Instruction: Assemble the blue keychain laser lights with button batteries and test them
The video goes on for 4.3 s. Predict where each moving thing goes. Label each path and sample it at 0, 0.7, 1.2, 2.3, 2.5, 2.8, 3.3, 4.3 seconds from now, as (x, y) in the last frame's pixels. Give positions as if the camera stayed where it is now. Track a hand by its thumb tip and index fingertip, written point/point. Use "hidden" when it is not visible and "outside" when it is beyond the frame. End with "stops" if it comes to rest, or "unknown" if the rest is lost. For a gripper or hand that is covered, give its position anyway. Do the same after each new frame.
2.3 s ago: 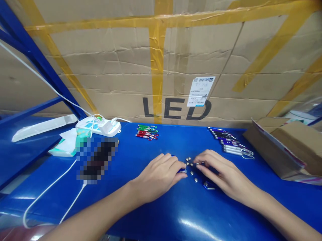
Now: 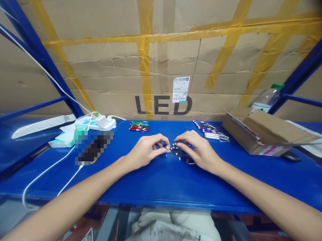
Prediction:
blue laser light barrel: (164, 147) (165, 144) (164, 141) (167, 154) (167, 153) (166, 153) (166, 154) (170, 152)
silver button battery: hidden hidden (179, 140) (173, 152) (172, 153) (172, 156) hidden hidden
left hand: (170, 150)/(169, 146) (170, 148)/(173, 143) (170, 145)/(168, 133) (175, 161)/(173, 154) (175, 161)/(173, 153) (176, 161)/(172, 155) (174, 161)/(172, 157) (174, 158)/(171, 153)
right hand: (179, 144)/(176, 143) (180, 144)/(176, 141) (181, 141)/(179, 141) (177, 154)/(176, 151) (175, 154)/(173, 152) (172, 156)/(175, 153) (170, 157)/(175, 153) (179, 156)/(183, 156)

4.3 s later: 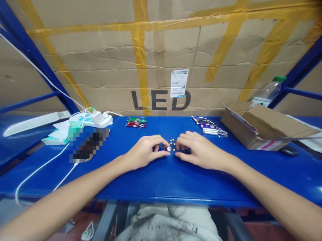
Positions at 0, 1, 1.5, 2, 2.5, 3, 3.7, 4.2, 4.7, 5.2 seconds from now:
right hand: (176, 152)/(181, 153) (175, 155)/(177, 158) (175, 156)/(176, 155) (175, 152)/(178, 155) (176, 148)/(171, 146) (173, 151)/(171, 149) (175, 151)/(173, 153) (174, 149)/(176, 155) (177, 156)/(178, 159) (176, 151)/(177, 156)

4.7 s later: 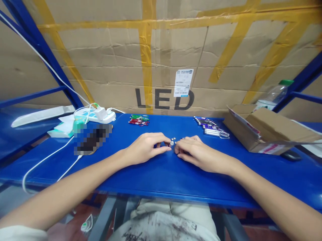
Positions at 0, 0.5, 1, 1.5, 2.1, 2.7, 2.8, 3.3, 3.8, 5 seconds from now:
silver button battery: hidden hidden hidden hidden (176, 151) (174, 144) (174, 145) hidden hidden hidden
right hand: (178, 154)/(179, 157) (177, 149)/(178, 154) (178, 149)/(177, 152) (178, 146)/(176, 149) (178, 153)/(180, 155) (179, 146)/(176, 145) (178, 147)/(175, 146) (182, 139)/(180, 141) (186, 154)/(183, 155) (181, 142)/(176, 141)

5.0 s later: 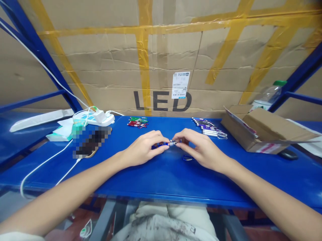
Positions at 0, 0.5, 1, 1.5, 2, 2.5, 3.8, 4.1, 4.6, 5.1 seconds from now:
blue laser light barrel: (162, 145) (161, 145) (163, 146) (162, 145) (168, 147) (161, 142) (156, 137) (156, 138) (158, 141) (161, 145)
blue end cap with ring: (173, 143) (172, 145) (171, 146) (171, 145) (173, 148) (171, 142) (165, 136) (165, 137) (167, 141) (168, 146)
blue carabiner clip: hidden hidden hidden hidden hidden hidden hidden (182, 151) (176, 139) (171, 144)
left hand: (167, 147)/(171, 144) (167, 147)/(170, 147) (168, 150)/(169, 147) (168, 147)/(168, 144) (168, 151)/(170, 147) (169, 144)/(167, 143) (165, 138)/(164, 137) (165, 139)/(164, 137) (166, 142)/(167, 141) (168, 148)/(170, 146)
right hand: (178, 143)/(174, 142) (177, 147)/(171, 142) (174, 148)/(176, 147) (172, 144)/(174, 146) (171, 145)/(177, 154) (173, 141)/(176, 146) (182, 157)/(188, 155) (183, 162)/(188, 161) (176, 140)/(180, 140) (173, 148)/(171, 141)

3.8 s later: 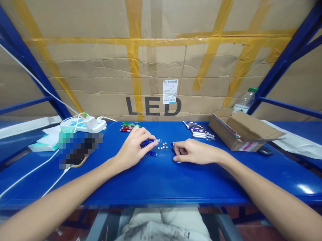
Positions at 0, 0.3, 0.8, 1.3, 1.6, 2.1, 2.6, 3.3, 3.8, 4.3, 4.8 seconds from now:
blue laser light barrel: (148, 142) (149, 143) (151, 145) (154, 149) (155, 147) (158, 149) (158, 150) (159, 150) (159, 149) (159, 149) (154, 144)
blue end cap with ring: (157, 141) (158, 142) (159, 145) (160, 150) (161, 149) (163, 149) (163, 150) (163, 150) (163, 148) (163, 149) (161, 144)
blue carabiner clip: hidden (174, 154) (167, 143) (163, 147) (165, 147) (166, 147) (166, 148) (166, 149) (166, 148) (166, 149) (165, 144)
left hand: (157, 143)/(157, 141) (157, 143)/(157, 141) (159, 146)/(159, 145) (160, 152)/(162, 150) (160, 151)/(161, 150) (160, 151)/(163, 152) (160, 151)/(163, 154) (161, 151)/(163, 154) (162, 149)/(163, 154) (162, 151)/(163, 154) (158, 145)/(160, 146)
right hand: (174, 160)/(180, 158) (175, 165)/(180, 164) (168, 143)/(172, 144) (165, 152)/(163, 145) (165, 151)/(166, 146) (165, 151)/(168, 148) (165, 151)/(168, 148) (166, 153)/(169, 150) (166, 151)/(170, 149) (166, 152)/(171, 150) (165, 147)/(166, 146)

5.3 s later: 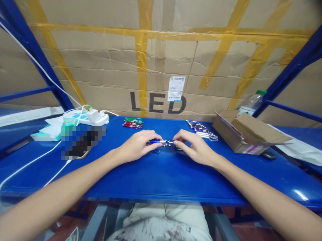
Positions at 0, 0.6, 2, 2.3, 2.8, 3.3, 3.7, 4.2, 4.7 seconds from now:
blue laser light barrel: (156, 141) (159, 144) (166, 163) stops
blue laser light barrel: (155, 151) (155, 151) (157, 140) (157, 141) (160, 146) (160, 148) (162, 147) (162, 154) (162, 152)
blue end cap with ring: (164, 142) (166, 145) (174, 162) stops
blue carabiner clip: (172, 143) (173, 146) (181, 162) stops
silver button battery: hidden hidden hidden hidden hidden hidden (168, 145) (168, 150) (166, 152)
left hand: (162, 144)/(163, 142) (162, 147)/(163, 144) (160, 137)/(157, 136) (160, 139)/(159, 138) (161, 144)/(161, 143) (162, 147)/(162, 145) (163, 151)/(165, 148) (164, 157)/(166, 154) (165, 155)/(167, 152)
right hand: (176, 142)/(175, 144) (174, 146)/(177, 150) (173, 147)/(159, 144) (168, 151)/(166, 152) (170, 152)/(165, 152) (170, 152)/(169, 153) (171, 145)/(173, 146) (169, 150)/(169, 150) (167, 154)/(167, 151)

